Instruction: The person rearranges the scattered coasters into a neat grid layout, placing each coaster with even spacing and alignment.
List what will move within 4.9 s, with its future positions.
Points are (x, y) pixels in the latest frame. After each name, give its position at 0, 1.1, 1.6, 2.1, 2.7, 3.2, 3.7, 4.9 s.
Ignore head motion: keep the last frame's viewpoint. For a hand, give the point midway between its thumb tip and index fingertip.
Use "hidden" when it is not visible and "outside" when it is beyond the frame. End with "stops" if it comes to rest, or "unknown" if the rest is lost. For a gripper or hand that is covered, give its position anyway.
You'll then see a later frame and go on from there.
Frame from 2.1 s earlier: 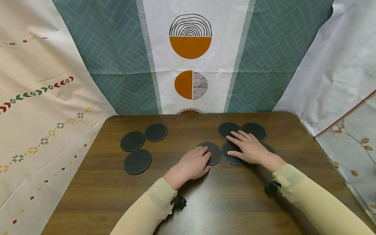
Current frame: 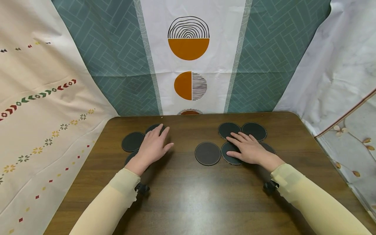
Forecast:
round black coaster: (156, 132) (156, 132) (156, 132) (156, 132) (157, 133) (165, 131) (173, 131) (201, 131)

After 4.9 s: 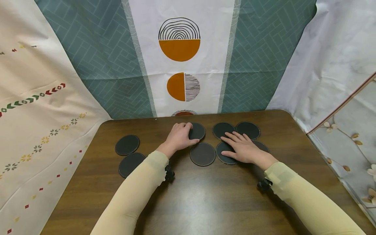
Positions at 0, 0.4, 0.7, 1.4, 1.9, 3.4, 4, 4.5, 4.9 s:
left hand: (193, 134) (199, 135) (201, 135) (202, 135) (201, 135) (171, 139) (149, 149) (139, 159) (135, 164)

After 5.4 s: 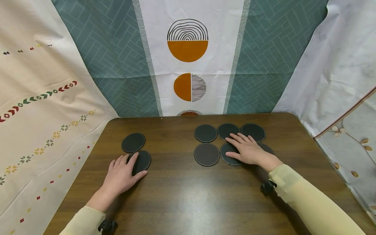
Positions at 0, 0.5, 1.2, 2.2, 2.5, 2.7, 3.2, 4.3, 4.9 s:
round black coaster: (138, 163) (138, 162) (141, 161) (166, 154) (172, 153) (176, 153) (180, 153) stops
left hand: (140, 163) (139, 162) (141, 160) (166, 154) (173, 153) (176, 152) (181, 152) (183, 154) (184, 155)

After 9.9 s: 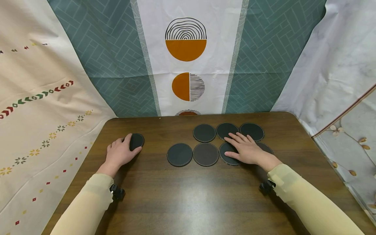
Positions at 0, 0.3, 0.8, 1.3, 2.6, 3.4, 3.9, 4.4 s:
round black coaster: (133, 143) (135, 142) (145, 140) (155, 137) (177, 133) (181, 133) stops
left hand: (133, 141) (135, 141) (144, 139) (155, 136) (177, 132) (182, 131) stops

